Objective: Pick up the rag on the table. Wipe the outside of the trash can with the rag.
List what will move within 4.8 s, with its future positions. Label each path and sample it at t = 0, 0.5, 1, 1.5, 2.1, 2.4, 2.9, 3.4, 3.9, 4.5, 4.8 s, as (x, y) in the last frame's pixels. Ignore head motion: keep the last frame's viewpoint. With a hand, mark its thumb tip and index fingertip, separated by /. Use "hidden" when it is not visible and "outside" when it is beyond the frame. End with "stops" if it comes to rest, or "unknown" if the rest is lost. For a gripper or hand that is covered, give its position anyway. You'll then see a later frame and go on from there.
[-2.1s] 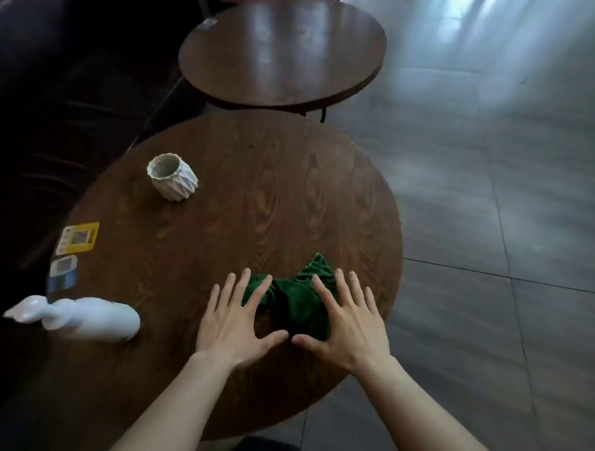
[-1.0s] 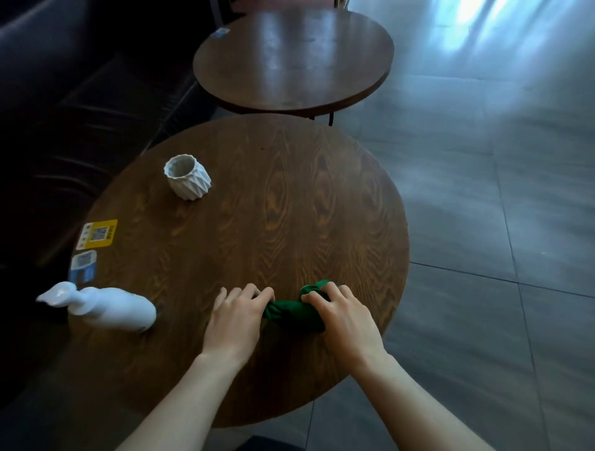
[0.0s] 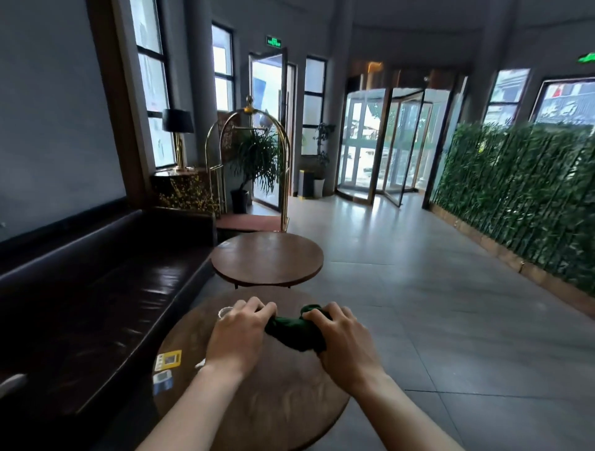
green rag: (296, 331) (311, 320) (349, 331) (345, 423) outside outside outside outside outside outside outside
left hand: (259, 319)/(276, 309) (267, 316)/(285, 298) (304, 327)/(324, 309) (302, 420)/(320, 403) outside outside outside outside outside outside outside
right hand: (314, 340)/(304, 311) (336, 328)/(323, 294) (376, 339)/(361, 303) (370, 434)/(353, 395) outside outside outside outside outside outside outside

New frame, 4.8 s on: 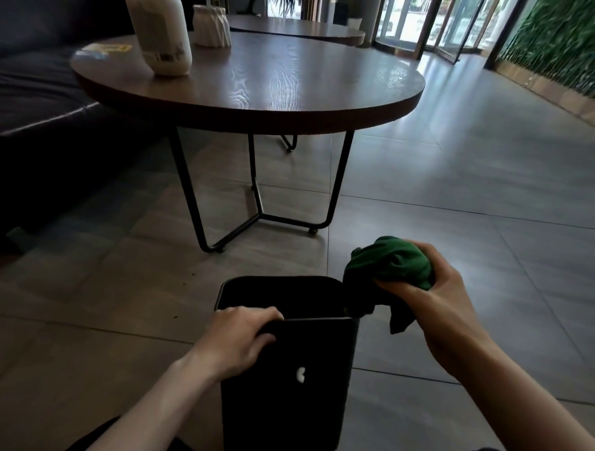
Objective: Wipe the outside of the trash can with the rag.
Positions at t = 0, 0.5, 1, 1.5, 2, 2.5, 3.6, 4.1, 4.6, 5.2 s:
green rag: (386, 274) (345, 324) (292, 343) (311, 295) (307, 319) (299, 353) (287, 402) (290, 357) (306, 323) (290, 382)
black trash can: (286, 372) (278, 366) (278, 363) (278, 360) (279, 362) (282, 360) (283, 363) (286, 359) stops
left hand: (276, 332)/(284, 315) (249, 362)/(272, 285) (245, 339)/(275, 277) (243, 332)/(274, 276) (243, 330)/(275, 276) (245, 331)/(280, 278) (251, 331)/(284, 278) (252, 330)/(287, 278) stops
right hand: (377, 280)/(389, 248) (331, 341)/(343, 301) (253, 418)/(251, 350) (288, 316)/(296, 278) (291, 350)/(283, 313) (287, 382)/(266, 359) (281, 426)/(261, 419) (278, 384)/(271, 358) (299, 339)/(293, 313) (277, 404)/(259, 391)

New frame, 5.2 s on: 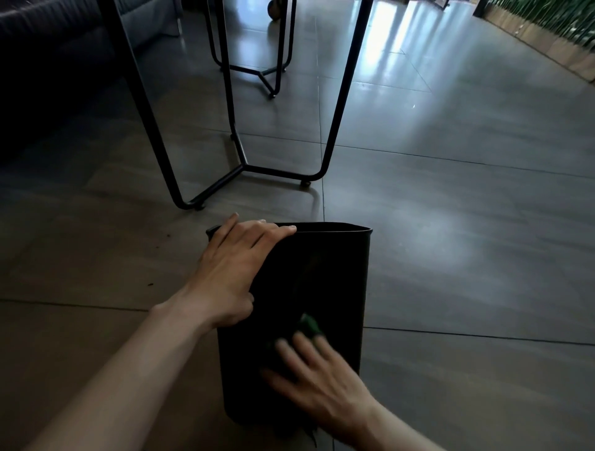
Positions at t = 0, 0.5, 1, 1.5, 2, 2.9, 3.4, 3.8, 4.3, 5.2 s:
green rag: (299, 349) (299, 343) (299, 329) (304, 334) (304, 352) (392, 309) (381, 307) (338, 247) (290, 329) (288, 252)
black trash can: (291, 324) (292, 324) (293, 323) (294, 324) (296, 325) (284, 338) (300, 335) (280, 328) (264, 320) (265, 313)
left hand: (251, 293)/(295, 223) (249, 294)/(295, 224) (249, 293)/(296, 223) (249, 294)/(296, 223) (250, 296)/(297, 225) (241, 299)/(257, 263) (241, 264)/(276, 218) (269, 270)/(280, 210) (238, 255)/(248, 205) (240, 250)/(250, 203)
right hand: (286, 376)/(262, 363) (282, 373)/(262, 358) (281, 361)/(265, 336) (293, 368)/(276, 342) (294, 374)/(279, 361) (390, 287)/(365, 259) (359, 277)/(329, 260) (328, 239)/(317, 193) (246, 395)/(226, 349) (270, 271)/(272, 229)

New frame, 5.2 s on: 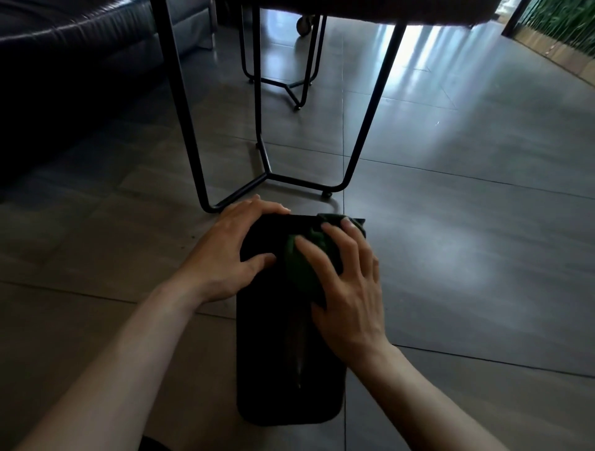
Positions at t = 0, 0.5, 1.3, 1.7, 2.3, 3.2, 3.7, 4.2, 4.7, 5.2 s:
green rag: (318, 260) (339, 291) (319, 283) (314, 364) (303, 319) (310, 296) (328, 232) (326, 258) (327, 277) (368, 330)
right hand: (300, 278)/(305, 237) (342, 280)/(350, 238) (305, 267)/(301, 233) (298, 377)/(276, 376) (285, 391)/(297, 288) (287, 332)/(291, 281) (326, 236)/(339, 198) (307, 270)/(315, 235) (316, 293)/(318, 258) (369, 331)/(375, 319)

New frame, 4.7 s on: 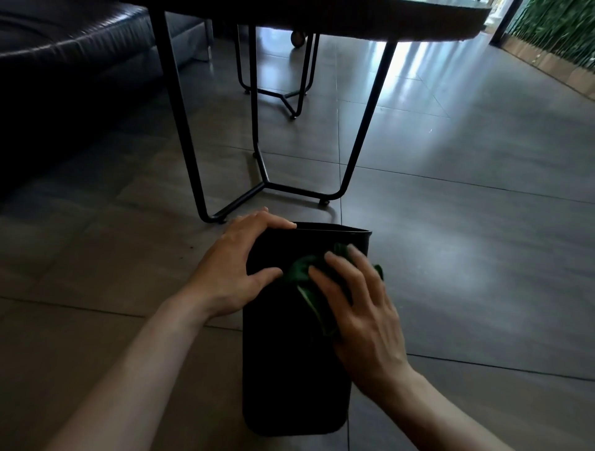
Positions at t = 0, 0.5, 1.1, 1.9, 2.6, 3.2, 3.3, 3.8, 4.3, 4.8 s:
green rag: (327, 286) (369, 339) (365, 282) (327, 269) (328, 282) (315, 322) (305, 268) (308, 338) (307, 374) (294, 377)
black trash can: (300, 329) (297, 331) (280, 334) (281, 324) (278, 317) (278, 316) (278, 317) (283, 318) stops
left hand: (278, 271)/(293, 225) (272, 276)/(284, 228) (237, 274)/(252, 234) (249, 275)/(268, 249) (243, 265)/(265, 238) (245, 260)/(266, 235) (245, 262)/(265, 237) (248, 265)/(272, 240) (245, 251)/(275, 245) (254, 250)/(276, 244)
right hand: (317, 302)/(319, 267) (370, 339)/(376, 327) (368, 275)/(344, 251) (325, 281)/(331, 235) (322, 293)/(325, 270) (288, 342)/(272, 321) (289, 286)/(289, 255) (277, 361)/(263, 348) (285, 425)/(261, 408) (291, 413)/(265, 413)

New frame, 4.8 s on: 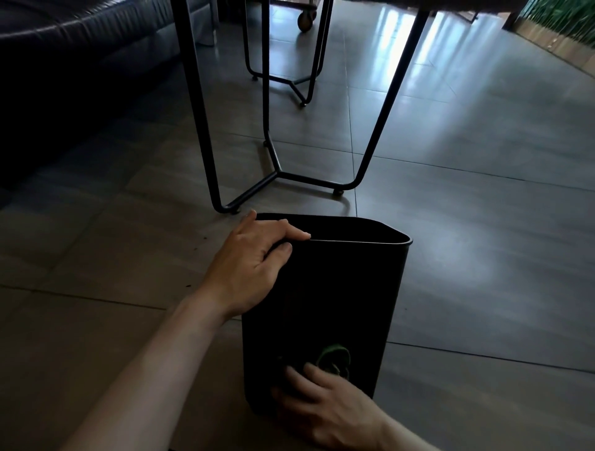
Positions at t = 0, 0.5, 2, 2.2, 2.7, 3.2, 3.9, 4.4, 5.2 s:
green rag: (321, 372) (315, 367) (370, 289) (411, 342) (454, 318) (410, 288) (306, 329) (321, 279) (312, 335)
black trash can: (319, 316) (319, 314) (329, 311) (333, 316) (333, 335) (348, 339) (308, 329) (309, 314) (298, 310)
left hand: (286, 242)/(309, 235) (287, 241)/(309, 234) (291, 259)/(304, 231) (296, 262)/(308, 238) (288, 278)/(310, 256) (358, 275)/(372, 236) (285, 241)/(292, 213) (278, 241)/(286, 221) (255, 223)/(268, 224)
right hand: (320, 408)/(291, 407) (322, 400)/(284, 389) (369, 311)/(366, 290) (414, 348)/(416, 335) (437, 302)/(416, 288) (373, 249)/(378, 241) (281, 397)/(268, 356) (301, 316)/(289, 303) (285, 366)/(264, 357)

